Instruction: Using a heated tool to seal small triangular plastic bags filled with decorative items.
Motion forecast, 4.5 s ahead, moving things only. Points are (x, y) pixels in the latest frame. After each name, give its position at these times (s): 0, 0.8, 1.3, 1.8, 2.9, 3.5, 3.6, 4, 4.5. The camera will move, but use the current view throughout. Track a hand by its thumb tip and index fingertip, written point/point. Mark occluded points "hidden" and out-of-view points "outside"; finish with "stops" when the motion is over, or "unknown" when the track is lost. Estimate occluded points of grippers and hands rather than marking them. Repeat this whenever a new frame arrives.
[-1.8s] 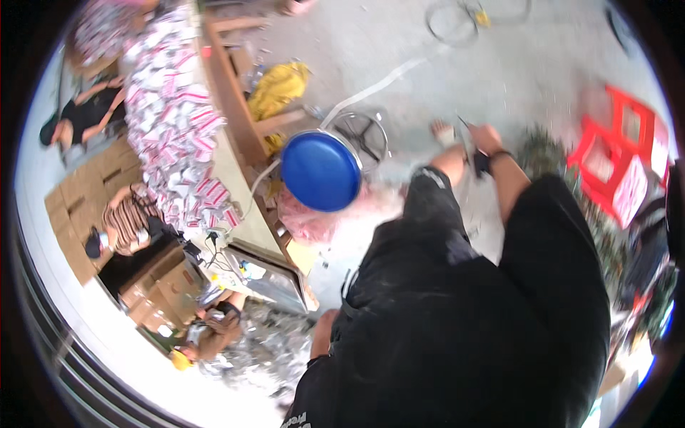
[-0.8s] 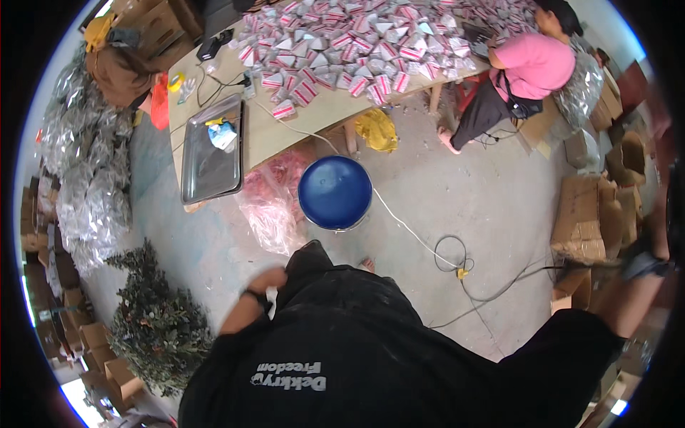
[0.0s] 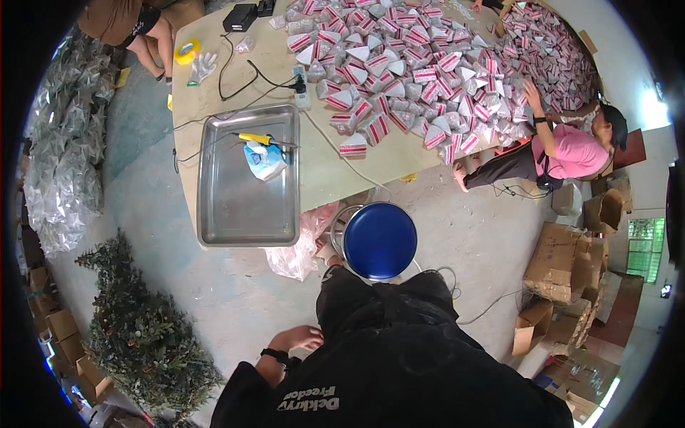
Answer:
yellow-handled soldering iron: (263, 140) (263, 140) (263, 140) (245, 149) (352, 171) (358, 172) (360, 173) (365, 175) (365, 177)
left hand: (319, 340)/(320, 341) (305, 288)/(314, 289) (255, 195)/(263, 194) (239, 137)/(227, 146) (339, 182)/(333, 175) (344, 182)/(337, 173) (347, 182)/(340, 173) (353, 181)/(346, 174) (352, 182)/(347, 174)
right hand: (439, 320)/(438, 326) (451, 275)/(453, 275) (447, 204)/(444, 202) (436, 210)/(435, 206) (398, 149)/(388, 149) (407, 159)/(400, 159) (406, 158)/(399, 157) (413, 157)/(408, 160) (417, 159)/(414, 158)

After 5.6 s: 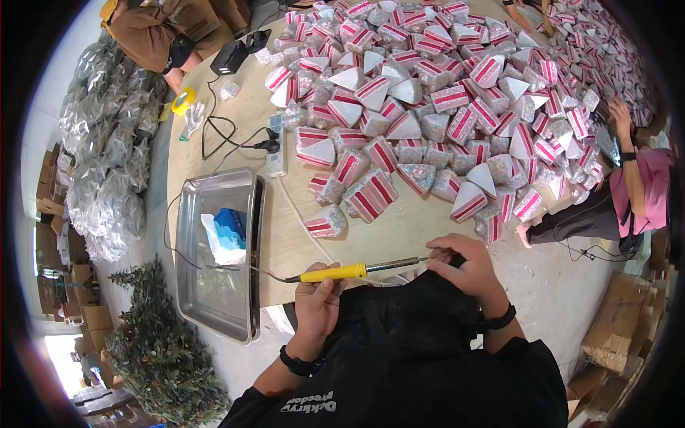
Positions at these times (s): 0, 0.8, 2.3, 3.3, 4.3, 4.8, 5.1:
yellow-handled soldering iron: (356, 270) (356, 273) (363, 274) (386, 278) (522, 230) (439, 227) (440, 224)
left hand: (327, 280)/(323, 266) (326, 281)/(322, 266) (330, 285)/(327, 269) (367, 290)/(365, 273) (201, 218)/(198, 217) (262, 165)/(267, 157) (260, 130)/(258, 122)
right hand: (434, 261)/(436, 252) (427, 269)/(428, 270) (410, 262)/(398, 265) (392, 283)/(388, 256) (504, 230)/(502, 240) (432, 220)/(431, 233) (434, 217)/(432, 231)

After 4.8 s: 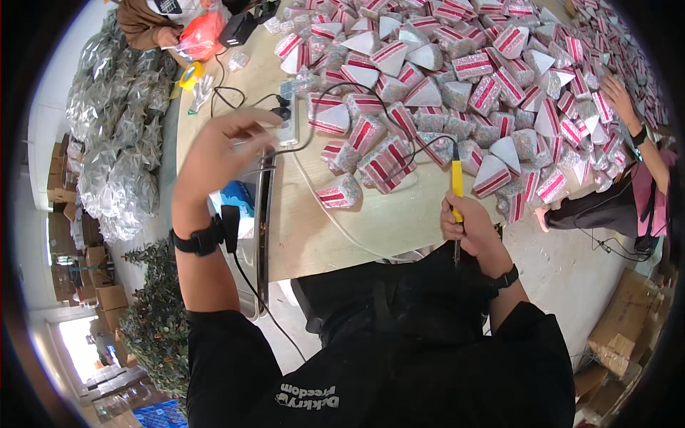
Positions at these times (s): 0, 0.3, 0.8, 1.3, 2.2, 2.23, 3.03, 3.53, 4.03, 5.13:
left hand: (266, 134)/(272, 125) (268, 99)/(265, 92) (278, 103)/(275, 101) (274, 104)/(272, 102) (276, 109)/(275, 103) (276, 109)/(275, 103) (278, 106)/(276, 101) (274, 102)/(271, 96) (272, 99)/(270, 94) (278, 95)/(280, 94)

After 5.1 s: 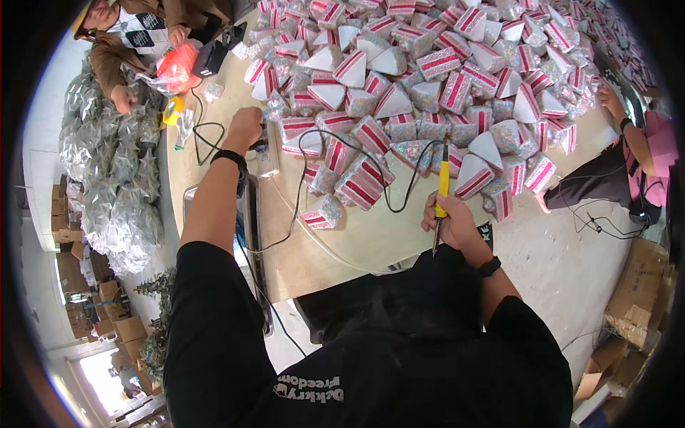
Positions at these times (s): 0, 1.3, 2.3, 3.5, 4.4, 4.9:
yellow-handled soldering iron: (442, 199) (412, 198) (401, 207) (397, 197) stops
rectangular steel tray: (240, 251) (223, 261) (148, 249) (349, 12) (453, 38) (275, 135)
blue and white tissue pack: (239, 238) (239, 238) (157, 247) (347, 23) (451, 53) (261, 165)
left hand: (256, 122)/(257, 121) (270, 255)/(257, 256) (181, 285)/(176, 285) (313, 66)/(308, 56) (416, 87)/(416, 80) (225, 256)/(223, 252)
right hand: (442, 195)/(431, 204) (418, 190)/(401, 194) (405, 200)/(389, 203) (402, 192)/(384, 193) stops

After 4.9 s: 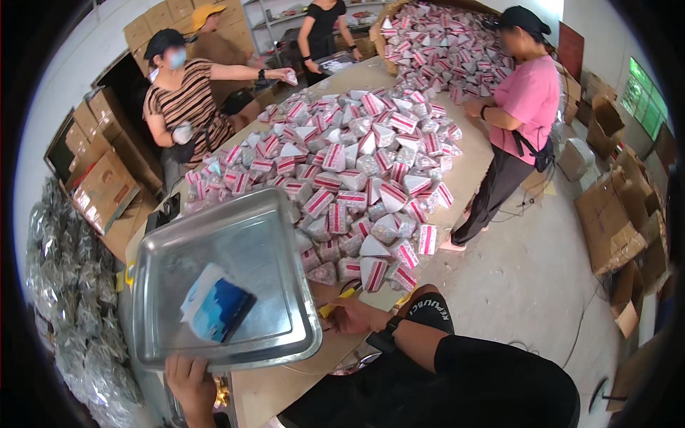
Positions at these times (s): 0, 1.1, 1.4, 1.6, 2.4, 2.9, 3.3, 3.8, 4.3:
yellow-handled soldering iron: (326, 309) (339, 305) (336, 308) (336, 310) (336, 329) (335, 318) stops
rectangular steel tray: (223, 284) (186, 397) (198, 385) stops
blue and white tissue pack: (218, 305) (182, 407) (187, 396) (192, 389) stops
left hand: (207, 371)/(205, 366) (218, 420)/(215, 420) (227, 410)/(222, 408) (231, 406)/(226, 405) (298, 381)/(294, 384) stops
right hand: (329, 301)/(318, 309) (342, 298)/(329, 303) (340, 298)/(327, 304) (340, 299)/(327, 308) (338, 319)/(325, 332) (334, 309)/(322, 321) (336, 313)/(325, 325) stops

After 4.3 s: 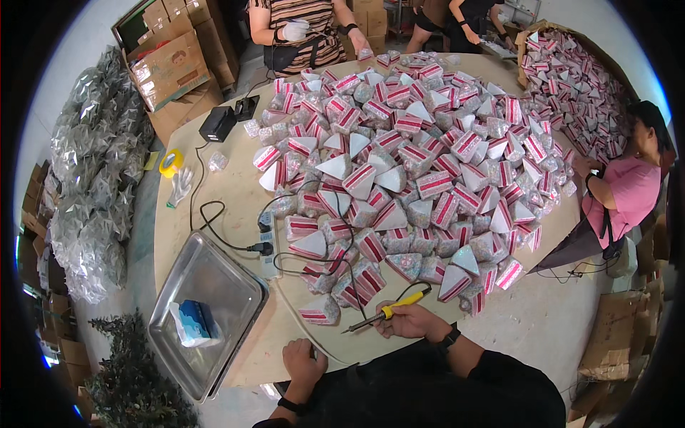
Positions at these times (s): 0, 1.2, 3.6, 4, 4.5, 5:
yellow-handled soldering iron: (389, 310) (382, 322) (387, 320) (387, 320) (368, 337) (365, 335)
left hand: (319, 350)/(313, 352) (344, 351)/(337, 344) (340, 356)/(340, 356) (342, 356)/(341, 354) (357, 349)/(352, 341) (352, 344)/(348, 346)
right hand: (394, 309)/(378, 312) (385, 311)/(369, 323) (392, 324)/(374, 317) (393, 324)/(376, 317) (368, 337)/(355, 334) (365, 337)/(354, 334)

